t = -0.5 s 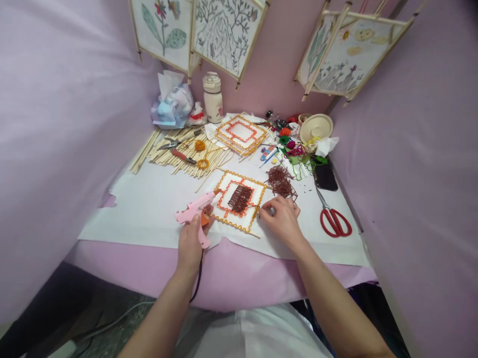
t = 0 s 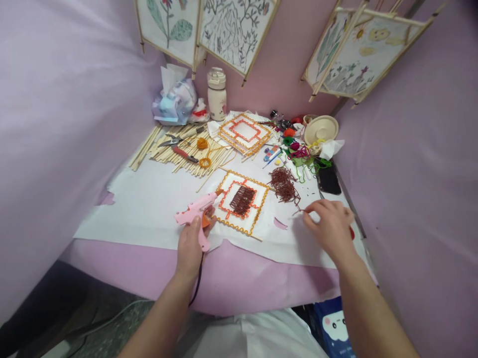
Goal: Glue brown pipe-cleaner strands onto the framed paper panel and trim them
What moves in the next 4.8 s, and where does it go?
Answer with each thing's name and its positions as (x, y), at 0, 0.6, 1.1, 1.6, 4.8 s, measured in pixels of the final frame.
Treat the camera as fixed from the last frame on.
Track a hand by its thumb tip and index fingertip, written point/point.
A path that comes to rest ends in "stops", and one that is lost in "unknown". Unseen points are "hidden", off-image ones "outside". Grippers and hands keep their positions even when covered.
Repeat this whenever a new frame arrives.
brown pipe-cleaner strand: (297, 212) (290, 214) (289, 214) (288, 212) (238, 212)
right hand: (308, 211)/(307, 215) (295, 214)/(296, 212) (290, 216)/(286, 213) (291, 212)/(289, 216) (242, 211)/(243, 215)

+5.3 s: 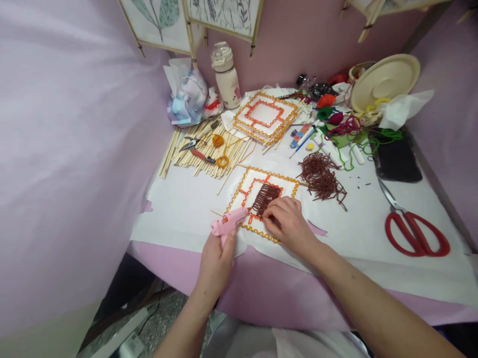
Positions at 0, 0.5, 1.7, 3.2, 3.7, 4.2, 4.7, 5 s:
pink hot glue gun: (228, 223) (228, 223) (208, 210) stops
brown pipe-cleaner strand: (260, 217) (260, 217) (251, 211) (250, 211) (252, 213) hidden hidden hidden
left hand: (234, 229)/(239, 230) (233, 230)/(236, 228) (207, 214)/(219, 206) (210, 215)/(224, 207) stops
right hand: (265, 216)/(266, 220) (265, 216)/(266, 220) (252, 210)/(253, 215) (253, 214)/(250, 212) (255, 217)/(251, 215) (314, 212)/(316, 215) (357, 205)/(354, 206) (353, 211)/(350, 217)

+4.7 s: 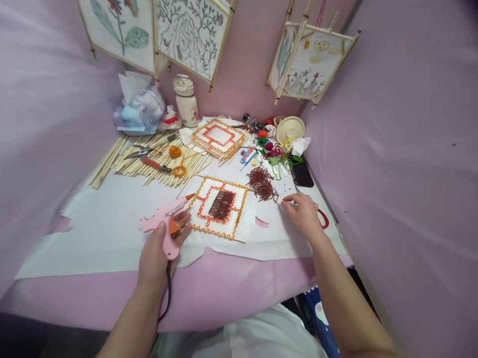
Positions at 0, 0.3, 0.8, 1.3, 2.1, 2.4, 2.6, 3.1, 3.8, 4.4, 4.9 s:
pink hot glue gun: (164, 217) (164, 217) (165, 217) (166, 217) (165, 217) (166, 217) (166, 217) (167, 217) (166, 216) (173, 221) (177, 217)
brown pipe-cleaner strand: (282, 203) (278, 206) (293, 190) (287, 220) (271, 224) (274, 224) (274, 224) (275, 224) (276, 198) (211, 217) (209, 216)
left hand: (167, 219)/(178, 211) (167, 220)/(179, 212) (168, 219)/(181, 213) (168, 219)/(181, 213) (169, 219)/(182, 212) (169, 219)/(181, 212) (169, 219)/(181, 212) (169, 219)/(181, 212) (168, 221)/(181, 215) (179, 227)/(178, 246) (181, 221)/(179, 241)
right hand: (284, 202)/(283, 204) (283, 207)/(282, 212) (297, 197)/(296, 201) (295, 224)/(297, 230) (278, 229)/(271, 224) (277, 226)/(274, 227) (276, 226)/(275, 228) (277, 223)/(277, 227) (278, 199)/(279, 201) (221, 228)/(221, 234) (217, 223)/(214, 224)

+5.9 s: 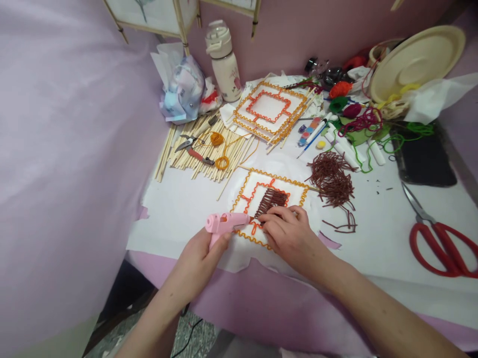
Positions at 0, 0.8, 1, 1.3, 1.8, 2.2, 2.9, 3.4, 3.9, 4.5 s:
pink hot glue gun: (225, 224) (226, 223) (226, 223) (226, 224) (228, 222) (229, 219) (210, 208) stops
left hand: (230, 231)/(226, 252) (229, 233)/(227, 253) (230, 232)/(227, 251) (230, 233)/(226, 252) (231, 231)/(229, 240) (234, 228)/(228, 237) (212, 215)/(209, 237) (205, 213)/(225, 208) stops
right hand: (266, 230)/(262, 230) (267, 230)/(262, 229) (267, 230)/(262, 230) (267, 231)/(262, 230) (268, 230)/(262, 229) (269, 230)/(262, 230) (266, 232)/(266, 235) (257, 220)/(257, 225) (255, 216)/(256, 223) (260, 217)/(260, 218)

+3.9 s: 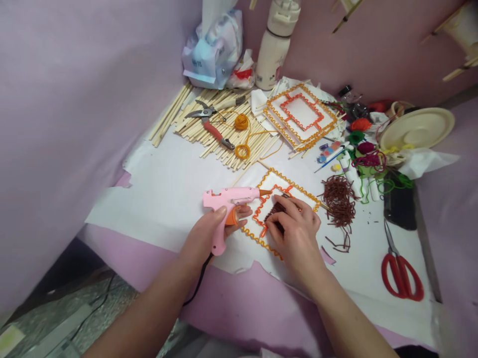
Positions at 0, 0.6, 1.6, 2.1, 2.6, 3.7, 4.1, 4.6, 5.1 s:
pink hot glue gun: (229, 201) (228, 200) (229, 200) (230, 198) (228, 198) (282, 217) (303, 224) (294, 218) (291, 219)
brown pipe-cleaner strand: (338, 246) (338, 246) (341, 245) (342, 244) (354, 242) (316, 240) (316, 232) (313, 231) (312, 235)
right hand: (269, 218)/(268, 226) (279, 220)/(276, 221) (331, 243)/(323, 234) (363, 251)/(353, 251) (367, 240)/(363, 240) (325, 236)/(320, 235) (325, 235)/(317, 227) (325, 236)/(314, 230) (322, 237)/(312, 231)

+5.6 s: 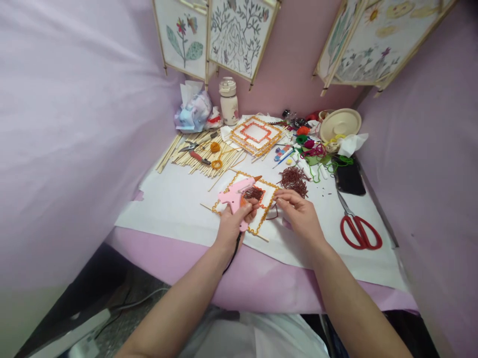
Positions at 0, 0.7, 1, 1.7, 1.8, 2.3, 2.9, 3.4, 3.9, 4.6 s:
pink hot glue gun: (235, 194) (247, 197) (240, 195) (231, 196) (219, 191) (202, 189) (202, 191) (208, 190) (213, 191) (205, 196)
brown pipe-cleaner strand: (272, 211) (265, 212) (266, 212) (258, 206) (260, 207) (248, 204) (251, 194) (258, 195) (263, 197) (266, 199)
left hand: (251, 203)/(251, 200) (266, 213)/(263, 214) (259, 207)/(255, 208) (251, 203)/(247, 203) (240, 199)/(238, 201) (218, 196)/(217, 200) (218, 197)/(219, 204) (216, 193)/(223, 204) (219, 193)/(225, 205) (212, 200)/(221, 206)
right hand: (278, 199)/(274, 202) (266, 212)/(265, 220) (270, 209)/(267, 211) (261, 208)/(259, 209) (262, 206)/(260, 208) (251, 205)/(249, 206) (255, 192)/(252, 192) (262, 193)/(259, 193) (266, 196)/(262, 197) (268, 199)/(263, 200)

